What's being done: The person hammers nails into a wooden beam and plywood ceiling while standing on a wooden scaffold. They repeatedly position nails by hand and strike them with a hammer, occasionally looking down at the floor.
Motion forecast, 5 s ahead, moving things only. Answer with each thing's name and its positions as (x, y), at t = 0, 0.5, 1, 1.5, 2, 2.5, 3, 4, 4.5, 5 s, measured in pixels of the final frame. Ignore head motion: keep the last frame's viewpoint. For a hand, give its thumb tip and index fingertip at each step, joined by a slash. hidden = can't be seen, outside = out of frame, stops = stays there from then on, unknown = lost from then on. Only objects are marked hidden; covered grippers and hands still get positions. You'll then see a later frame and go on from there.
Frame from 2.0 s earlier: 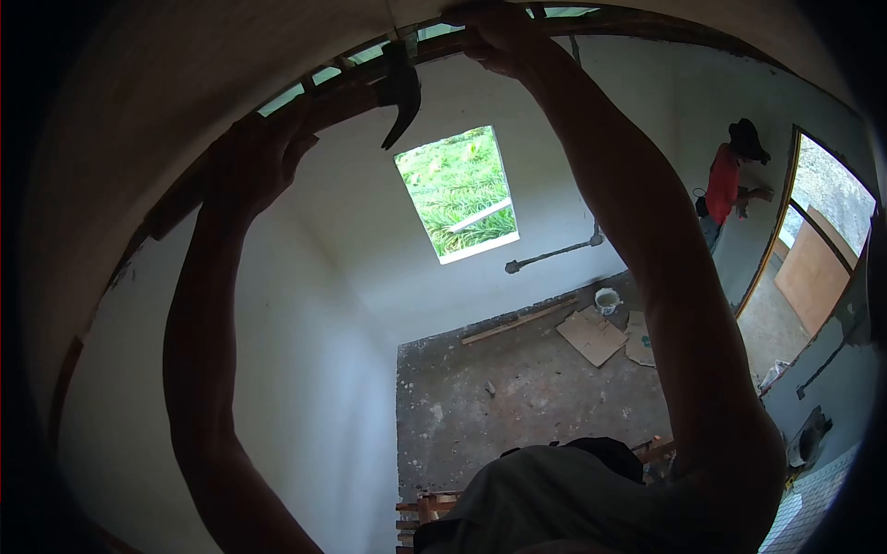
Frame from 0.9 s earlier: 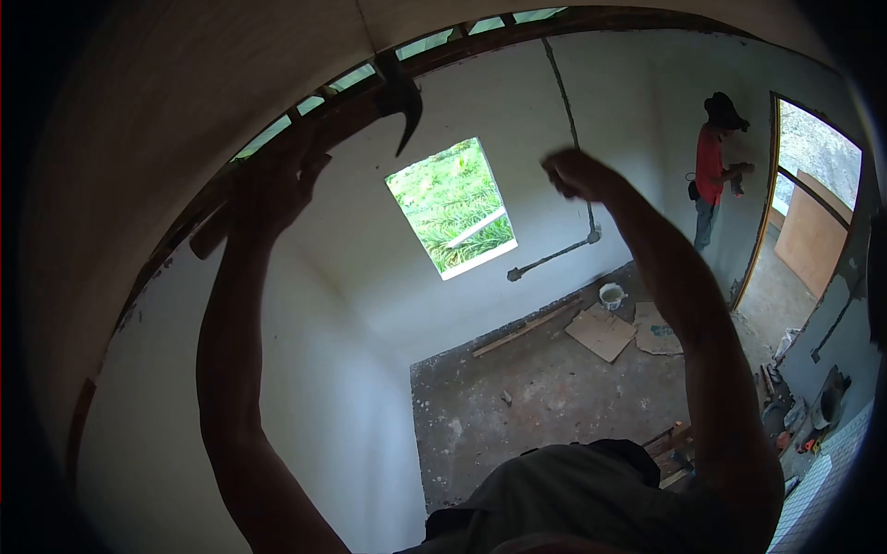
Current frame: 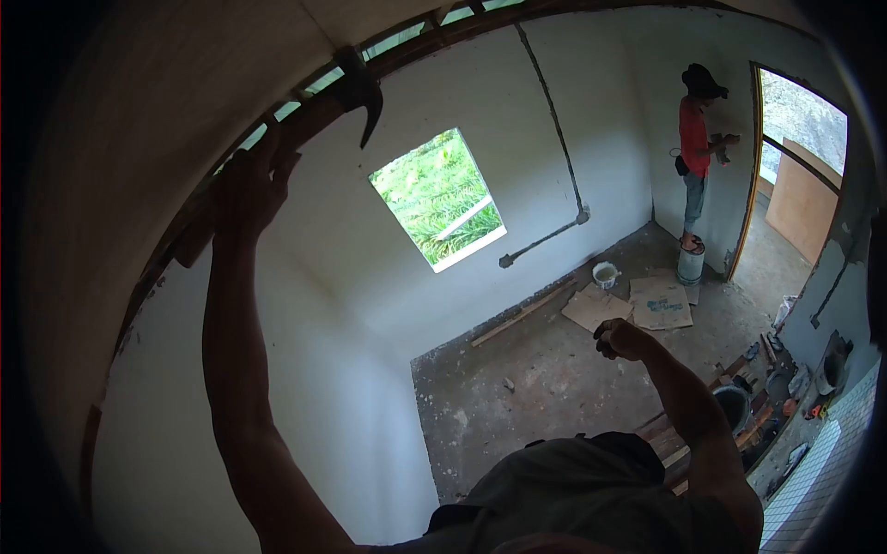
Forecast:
claw hammer with wooden handle: (305, 125) (492, 399) (556, 475) (639, 428) (626, 401) (631, 375) (660, 57) (655, 35) (694, 226) (671, 386)
left hand: (299, 167)/(284, 135) (484, 415)/(483, 406) (550, 484)/(538, 483) (642, 436)/(625, 443) (625, 408)/(610, 417) (634, 382)/(616, 390) (654, 64)/(643, 49) (642, 27)/(632, 9) (617, 25)/(609, 13) (666, 388)/(649, 396)
right hand: (601, 336)/(596, 339) (619, 435)/(620, 442) (698, 413)/(696, 422) (753, 353)/(751, 358) (740, 310)/(736, 312) (724, 265)/(723, 268) (743, 297)/(743, 297) (750, 296)/(751, 298) (767, 307)/(766, 307) (806, 353)/(808, 354)

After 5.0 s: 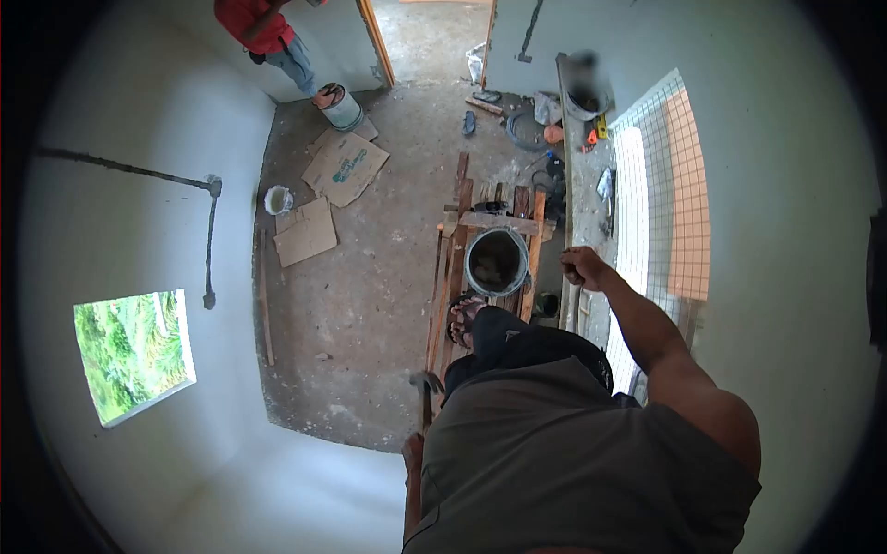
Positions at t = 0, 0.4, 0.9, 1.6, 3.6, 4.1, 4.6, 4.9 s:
claw hammer with wooden handle: (425, 409) (400, 454) (416, 433) (411, 270) hidden hidden hidden hidden
left hand: (424, 428)/(420, 440) (409, 464)/(407, 480) (424, 441)/(423, 457) (436, 282)/(428, 302) unknown
right hand: (560, 257)/(565, 260) (512, 261)/(515, 264) (539, 223)/(540, 223) outside unknown

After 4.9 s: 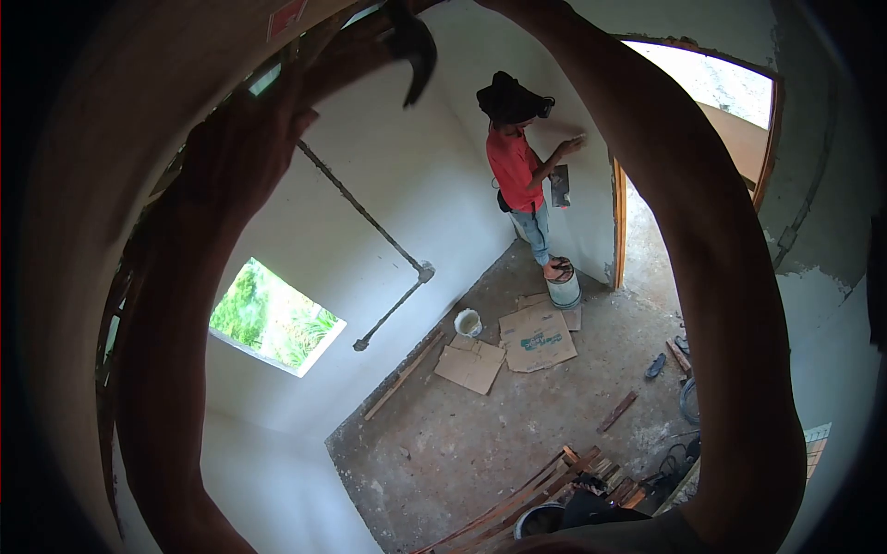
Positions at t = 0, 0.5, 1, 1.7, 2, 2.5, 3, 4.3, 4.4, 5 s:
claw hammer with wooden handle: (328, 76) (380, 109) (353, 92) (329, 64) (347, 92) (350, 77) (383, 103) hidden hidden hidden
left hand: (310, 115)/(295, 65) (351, 136)/(343, 87) (326, 129)/(316, 81) (306, 105)/(296, 59) (330, 129)/(315, 90) (340, 108)/(317, 82) (347, 128)/(338, 94) (484, 497)/(475, 499) (484, 502)/(476, 503) (504, 524)/(493, 522)
right hand: outside outside outside outside (608, 217)/(612, 231) (640, 354)/(634, 351) (636, 385)/(631, 383) (592, 527)/(590, 524) (589, 530)/(586, 528) outside

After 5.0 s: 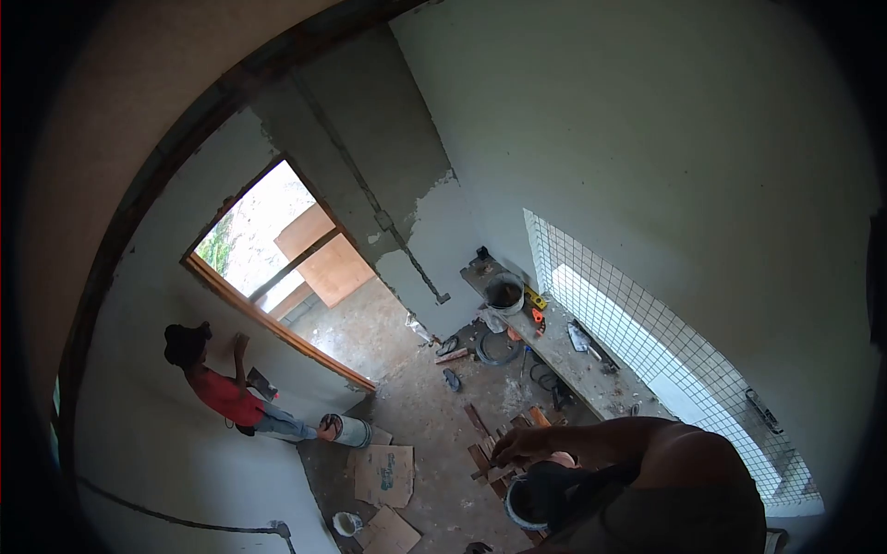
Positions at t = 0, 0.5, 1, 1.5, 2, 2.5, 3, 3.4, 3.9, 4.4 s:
claw hammer with wooden handle: hidden (240, 309) (206, 155) (226, 167) (235, 198) (228, 191) (202, 141) (190, 154) (211, 164) (403, 434)
left hand: (404, 521)/(404, 531) (226, 333)/(208, 316) (203, 176)/(181, 169) (215, 187)/(192, 179) (220, 216)/(199, 198) (213, 198)/(191, 188) (203, 168)/(180, 166) (193, 176)/(169, 169) (202, 176)/(183, 166) (408, 456)/(401, 455)
right hand: (497, 460)/(491, 462) (511, 398)/(508, 400) (546, 362)/(548, 364) (543, 370)/(546, 373) (544, 365)/(545, 369) (540, 365)/(541, 368) (540, 366)/(544, 369) (545, 365)/(548, 368) (539, 361)/(543, 364) (596, 391)/(596, 390)

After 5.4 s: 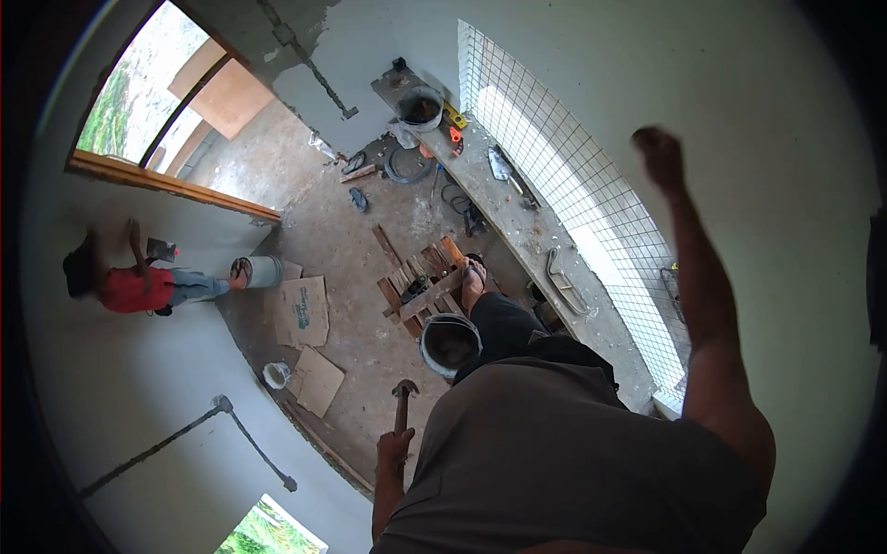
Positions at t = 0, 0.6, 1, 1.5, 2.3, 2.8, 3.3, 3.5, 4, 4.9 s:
claw hammer with wooden handle: (401, 417) (346, 272) (351, 250) (393, 86) hidden hidden hidden hidden hidden hidden
left hand: (413, 430)/(400, 440) (358, 288)/(343, 300) (363, 271)/(352, 279) (389, 107)/(372, 110) unknown
right hand: (634, 135)/(634, 135) (692, 26)/(698, 29) (692, 20)/(695, 25) unknown

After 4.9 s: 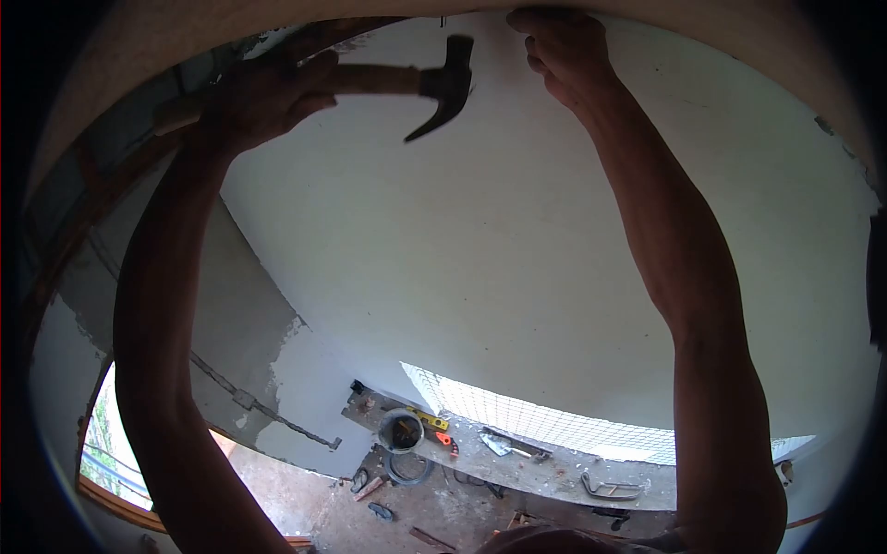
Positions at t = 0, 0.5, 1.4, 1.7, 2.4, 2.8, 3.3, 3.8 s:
claw hammer with wooden handle: (359, 79) (355, 115) (375, 80) (374, 82) hidden hidden (793, 243) (834, 182)
left hand: (318, 101)/(335, 53) (317, 115)/(330, 73) (348, 107)/(333, 75) (352, 110)/(328, 86) (456, 490)/(444, 484) (517, 505)/(507, 504) (782, 252)/(787, 219) (823, 194)/(826, 171)
right hand: (523, 21)/(522, 28) (522, 21)/(523, 29) (521, 23)/(524, 31) (518, 19)/(522, 28) (573, 396)/(569, 401) (626, 514)/(622, 513) (646, 525)/(640, 523) (653, 547)/(648, 546)

